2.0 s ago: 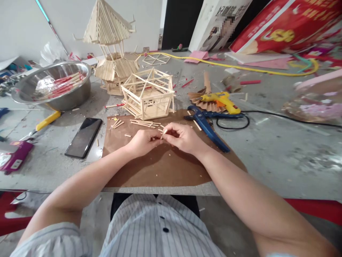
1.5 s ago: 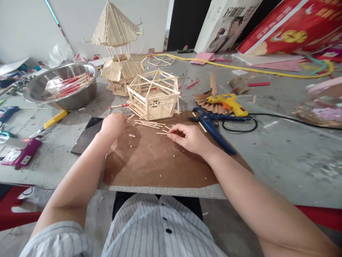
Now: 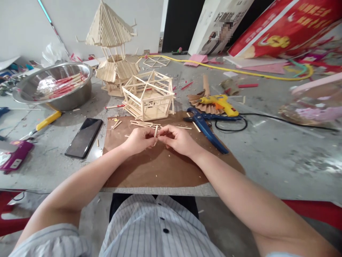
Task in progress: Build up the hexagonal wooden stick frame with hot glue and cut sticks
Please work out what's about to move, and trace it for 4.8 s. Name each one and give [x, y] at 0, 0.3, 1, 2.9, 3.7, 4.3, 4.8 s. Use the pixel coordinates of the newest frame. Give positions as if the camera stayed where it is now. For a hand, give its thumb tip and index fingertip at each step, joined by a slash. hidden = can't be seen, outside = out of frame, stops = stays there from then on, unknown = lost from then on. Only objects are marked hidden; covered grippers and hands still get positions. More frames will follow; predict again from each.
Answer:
blue pipe cutter: [205, 128] [205, 128] [205, 128] [229, 109] [180, 116] [191, 141] [180, 150]
medium wooden stick: [157, 132] [157, 134] [157, 136] [152, 131] [158, 138] [156, 137] [159, 141]
short wooden stick: [155, 141] [155, 141] [155, 142] [153, 139] [158, 150] [152, 152] [153, 157]
left hand: [157, 140]/[155, 142] [160, 141]/[159, 142] [158, 144]/[158, 147] [157, 138]/[156, 141] [164, 148]/[164, 151] [159, 149]/[159, 152] [162, 155]/[160, 158]
right hand: [158, 139]/[159, 137] [159, 139]/[159, 138] [156, 141]/[156, 140] [218, 126]/[222, 119] [177, 135]/[164, 126] [199, 153]/[183, 137] [191, 159]/[174, 144]

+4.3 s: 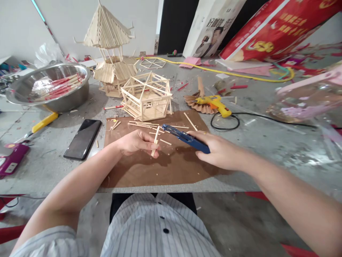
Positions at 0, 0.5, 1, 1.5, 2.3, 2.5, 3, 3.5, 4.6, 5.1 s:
blue pipe cutter: [190, 139] [179, 148] [179, 148] [178, 146] [178, 146] [178, 146] [194, 141] [198, 145] [204, 142] [195, 117]
medium wooden stick: [157, 136] [160, 140] [161, 138] [161, 136] [160, 135] [161, 135] [165, 129] stops
left hand: [160, 148]/[160, 151] [163, 154]/[161, 157] [162, 148]/[160, 152] [163, 146]/[161, 150] [162, 145]/[160, 149] [163, 146]/[160, 149] [153, 144]/[155, 142] [157, 136]/[152, 135] [153, 133]/[148, 134] [150, 136]/[146, 138]
right hand: [197, 150]/[182, 136] [190, 156]/[173, 143] [188, 156]/[171, 146] [187, 155]/[171, 148] [188, 153]/[171, 145] [183, 152]/[173, 147] [186, 146]/[196, 153] [190, 133]/[207, 155] [204, 127]/[201, 149] [204, 108]/[178, 127]

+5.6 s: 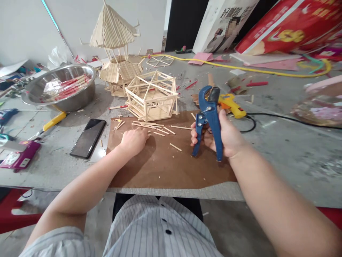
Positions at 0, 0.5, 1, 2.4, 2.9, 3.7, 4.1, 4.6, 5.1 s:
blue pipe cutter: [209, 120] [209, 121] [209, 121] [221, 105] [212, 118] [214, 126] stops
long wooden stick: [193, 117] [193, 117] [193, 117] [193, 117] [193, 117] [186, 124] [169, 137] [171, 136] [172, 136]
short wooden stick: hidden hidden hidden hidden hidden [159, 142] [163, 142] [165, 144] [166, 143]
left hand: [148, 135]/[145, 135] [143, 129]/[139, 131] [147, 134]/[144, 134] [158, 139]/[157, 140] [161, 144]/[159, 145] [162, 139]/[159, 144] [167, 142]/[166, 142] [166, 144]/[169, 145] [166, 144]/[168, 145]
right hand: [221, 109]/[196, 126] [221, 109]/[196, 126] [219, 109]/[195, 126] [222, 113]/[220, 115] [204, 121]/[222, 114] [189, 135]/[191, 138] [168, 145]/[166, 145] [166, 146]/[165, 147] [168, 145]/[168, 146]

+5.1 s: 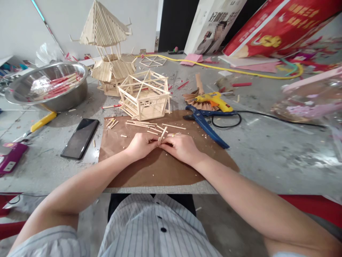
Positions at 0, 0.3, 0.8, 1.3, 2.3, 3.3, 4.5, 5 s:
blue pipe cutter: [204, 124] [204, 124] [204, 124] [204, 124] [204, 124] [212, 119] [192, 112] [189, 157]
long wooden stick: [163, 134] [164, 134] [166, 134] [168, 132] [166, 134] [159, 131] [159, 129] [155, 138]
short wooden stick: [159, 142] [160, 141] [160, 142] [161, 142] [159, 147] [152, 143] [154, 140] [151, 143]
left hand: [159, 142]/[161, 144] [160, 143]/[163, 144] [162, 144]/[163, 147] [164, 143]/[163, 149] [166, 144]/[165, 149] [157, 142]/[155, 147] [156, 141]/[156, 148] [150, 146]/[148, 154]
right hand: [161, 144]/[161, 144] [161, 140]/[160, 138] [161, 141]/[161, 142] [162, 138]/[163, 138] [162, 141]/[161, 139] [212, 126]/[219, 124] [181, 131]/[178, 130] [186, 169]/[189, 168]

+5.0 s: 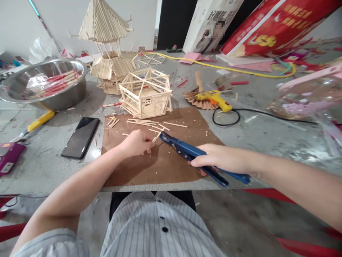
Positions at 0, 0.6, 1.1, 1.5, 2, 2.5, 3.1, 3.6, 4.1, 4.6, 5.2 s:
blue pipe cutter: [193, 153] [182, 155] [181, 152] [178, 149] [176, 150] [175, 150] [174, 150] [175, 150] [175, 147] stops
right hand: [191, 166]/[192, 164] [185, 167]/[188, 164] [187, 166]/[187, 162] [169, 155]/[183, 163] [168, 141]/[184, 165] [168, 141]/[183, 164] [167, 142]/[181, 163] [167, 142]/[181, 163] [169, 131]/[183, 158] [170, 133]/[182, 157] [171, 134]/[179, 150]

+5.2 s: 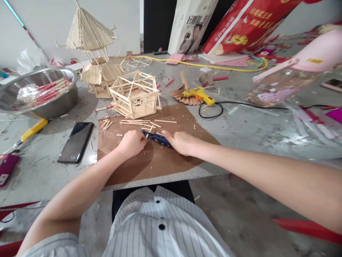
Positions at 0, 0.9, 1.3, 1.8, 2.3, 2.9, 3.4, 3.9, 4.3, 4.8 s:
blue pipe cutter: [166, 141] [168, 141] [165, 141] [167, 141] [174, 138] [180, 117] [183, 119] stops
long wooden stick: [150, 132] [150, 131] [150, 132] [150, 132] [141, 134] [142, 129] [142, 128] [144, 126] [143, 124] hidden
left hand: [146, 140]/[143, 147] [145, 140]/[142, 147] [146, 141]/[143, 148] [146, 141]/[144, 149] [143, 139]/[141, 144] [146, 132]/[144, 138] [148, 130]/[145, 135] [149, 130]/[148, 133] [147, 128]/[145, 133] [105, 122]/[104, 124]
right hand: [161, 130]/[172, 146] [159, 130]/[173, 152] [161, 131]/[172, 144] [161, 132]/[172, 146] [170, 123]/[172, 150] [178, 119]/[189, 118] [157, 128]/[157, 130] [147, 130]/[145, 130] [151, 126]/[150, 126] [160, 125]/[158, 125]

